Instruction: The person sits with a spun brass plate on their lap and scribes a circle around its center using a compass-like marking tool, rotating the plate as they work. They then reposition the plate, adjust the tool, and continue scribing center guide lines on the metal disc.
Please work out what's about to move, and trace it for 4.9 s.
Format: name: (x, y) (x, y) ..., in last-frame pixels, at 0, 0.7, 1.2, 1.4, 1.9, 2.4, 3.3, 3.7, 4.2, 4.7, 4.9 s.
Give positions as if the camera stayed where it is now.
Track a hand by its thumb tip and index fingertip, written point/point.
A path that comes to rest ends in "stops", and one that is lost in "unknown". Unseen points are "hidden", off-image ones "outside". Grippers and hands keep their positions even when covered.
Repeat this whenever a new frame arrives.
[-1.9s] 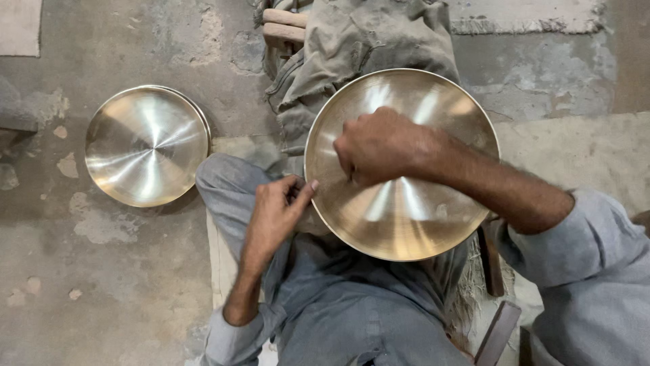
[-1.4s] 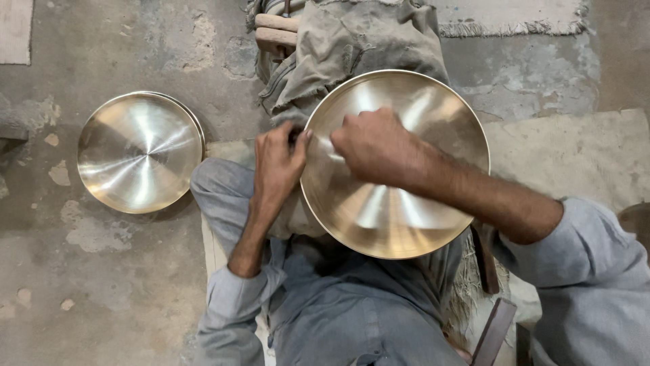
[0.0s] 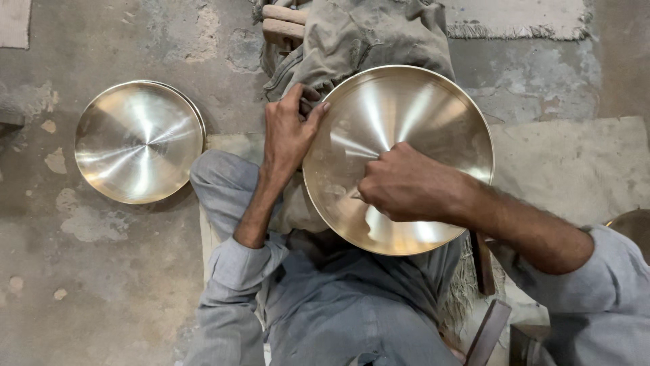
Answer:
round brass plate: (398, 160) (398, 158) (401, 161) (403, 159) (401, 156) (403, 158) (229, 139) (141, 103) (222, 85) (230, 84) (233, 84)
black metal compass divider: (360, 196) (350, 134) (366, 204) (372, 213) (381, 214) (391, 215) (616, 179) (574, 203) (575, 224) (567, 223) (562, 223)
left hand: (327, 103)/(317, 94) (313, 177)/(300, 186) (333, 86)/(323, 86) (313, 121)/(306, 121) (310, 155)/(301, 163) (308, 141)/(299, 149) (113, 166)/(126, 176) (67, 115)/(75, 120) (192, 60)/(193, 75) (212, 66)/(193, 71) (197, 79)/(195, 72)
right hand: (372, 187)/(390, 194) (364, 124)/(371, 134) (375, 197)/(401, 197) (380, 187)/(398, 195) (358, 126)/(371, 134) (396, 197)/(417, 210) (606, 208)/(594, 192) (580, 220)/(569, 212) (585, 227)/(572, 228) (585, 220)/(569, 230) (575, 221)/(562, 221)

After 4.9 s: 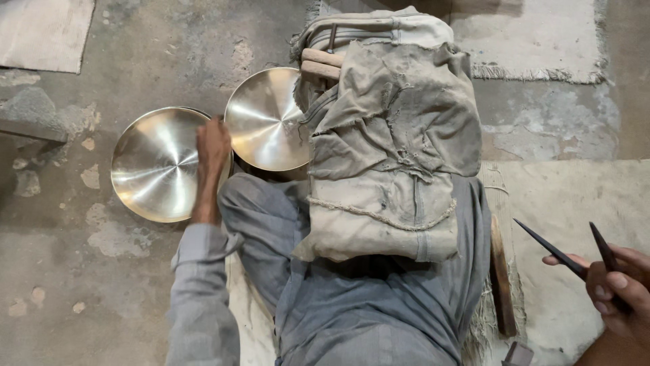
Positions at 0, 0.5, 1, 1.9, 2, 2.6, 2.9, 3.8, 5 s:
round brass plate: (169, 165) (169, 165) (167, 164) (296, 150) (350, 167) (385, 178) (384, 178) (383, 178) (393, 176)
black metal compass divider: (587, 264) (575, 255) (578, 262) (570, 244) (550, 237) (393, 155) (385, 147) (376, 151) (388, 223)
left hand: (229, 107)/(227, 100) (136, 191)/(124, 201) (110, 182)/(101, 191) (196, 140)/(186, 138) (263, 142)/(261, 140) (378, 184)/(383, 167) (389, 178)/(393, 164) (388, 181)/(389, 172) (312, 123)/(305, 112)
right hand: (601, 263)/(586, 263) (598, 258)/(582, 224) (598, 263)/(588, 230) (592, 259)/(571, 220) (566, 244)/(541, 207) (401, 165)/(388, 149) (391, 151)/(379, 140) (383, 155)/(373, 144) (391, 218)/(399, 217)

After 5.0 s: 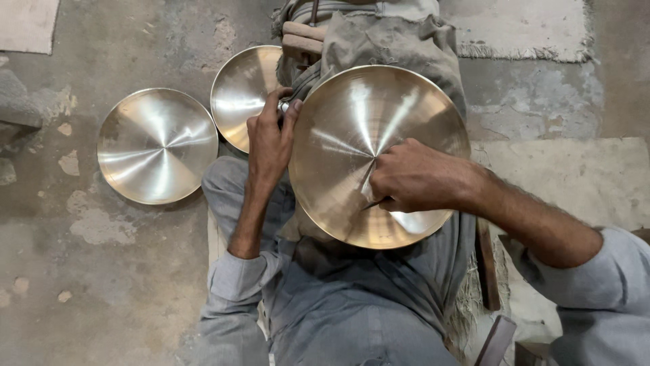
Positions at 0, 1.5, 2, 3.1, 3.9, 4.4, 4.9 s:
black metal compass divider: (376, 203) hidden hidden hidden (336, 135) (336, 180) (335, 167)
left hand: (297, 103)/(291, 93) (294, 169)/(289, 182) (293, 160)/(287, 169) (293, 158)/(287, 166) (305, 188)/(293, 200) (301, 117)/(295, 124) (301, 182)/(290, 196)
right hand: (378, 198)/(386, 197) (352, 167)/(364, 174) (341, 148)/(350, 155) (337, 161)/(349, 164) (345, 127)/(347, 136) (351, 176)/(371, 187) (349, 162)/(345, 167)

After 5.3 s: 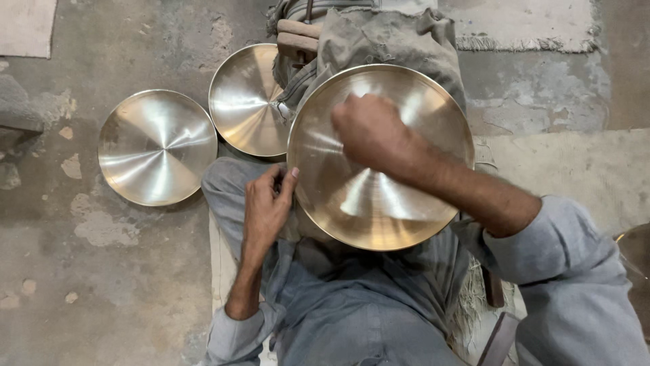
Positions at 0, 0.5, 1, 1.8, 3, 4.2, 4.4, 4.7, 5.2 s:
round brass plate: (381, 158) (381, 158) (381, 157) (380, 157) (379, 155) (379, 157) (379, 156) (307, 149) (179, 112)
black metal compass divider: (353, 184) (376, 206) (342, 121) hidden (390, 203) (437, 107) (556, 87) (616, 188) (564, 212)
left hand: (294, 169)/(287, 179) (307, 97)/(297, 114) (300, 183)/(291, 197) (293, 143)/(288, 156) (290, 140)/(289, 134) (297, 113)/(294, 126) (305, 106)/(297, 118) (204, 132)/(205, 132) (101, 113)/(113, 118)
right hand: (352, 125)/(354, 129) (391, 187)/(401, 194) (346, 121)/(358, 126) (377, 187)/(381, 193) (395, 196)/(412, 198) (439, 109)/(439, 100) (512, 110)/(528, 71) (623, 172)/(633, 131) (542, 236)/(577, 188)

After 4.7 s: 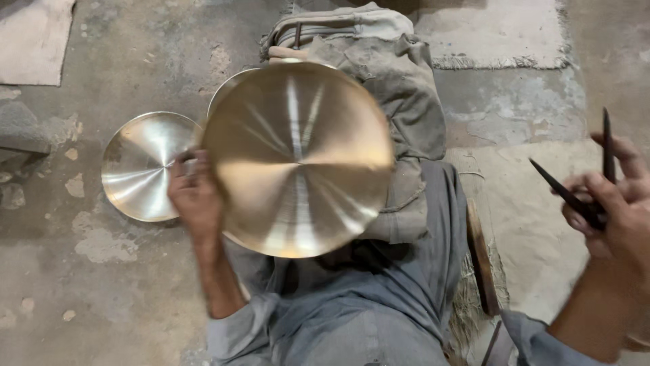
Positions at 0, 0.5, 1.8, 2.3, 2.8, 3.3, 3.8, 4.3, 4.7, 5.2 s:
round brass plate: (297, 160) (177, 130) (245, 118) stops
round brass plate: (152, 167) (152, 167) (152, 167) (153, 161) (86, 142) (358, 165) stops
black metal compass divider: (591, 190) (549, 217) (517, 219) (518, 224) (523, 210) (496, 182) (359, 130) (342, 130) (338, 131) (336, 140)
left hand: (201, 148)/(203, 149) (105, 134)/(117, 138) (142, 159)/(119, 161) (84, 174)/(92, 183) outside (278, 145)/(288, 146) (355, 171)/(360, 155) (365, 166)/(370, 158) (364, 167)/(368, 160) (335, 169)/(335, 163)
right hand: (595, 174)/(601, 136) (530, 241)/(559, 193) (526, 218)/(494, 201) (530, 222)/(492, 206) (533, 205)/(498, 193) (491, 176)/(475, 150) (383, 141)/(367, 123) (368, 148)/(349, 124) (366, 153)/(348, 127) (349, 148)/(356, 150)

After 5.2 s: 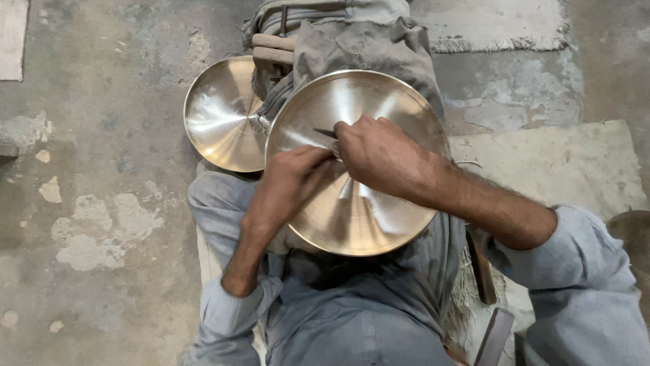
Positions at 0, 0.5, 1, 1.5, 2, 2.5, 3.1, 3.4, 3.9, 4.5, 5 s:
round brass plate: (355, 163) (363, 161) (369, 161) stops
black metal compass divider: (329, 134) (347, 175) (363, 212) (319, 143) (337, 201) (324, 198) (347, 208) (359, 212) (362, 211) (365, 210) (317, 158)
left hand: (330, 166)/(329, 159) (277, 176)/(272, 162) (283, 125)/(278, 109) (284, 194)/(278, 207) (286, 123)/(279, 132) (286, 185)/(278, 203) (289, 114)/(283, 125) (280, 145)/(272, 166) (282, 168)/(274, 179) (289, 113)/(280, 132) (288, 188)/(279, 194)
right hand: (343, 143)/(350, 144) (316, 159)/(326, 164) (361, 201)/(386, 197) (336, 141)/(334, 143) (351, 195)/(368, 202) (327, 186)/(341, 175) (339, 190)/(359, 200) (371, 190)/(378, 191) (331, 147)/(332, 146) (388, 189)/(394, 197) (326, 156)/(326, 158)

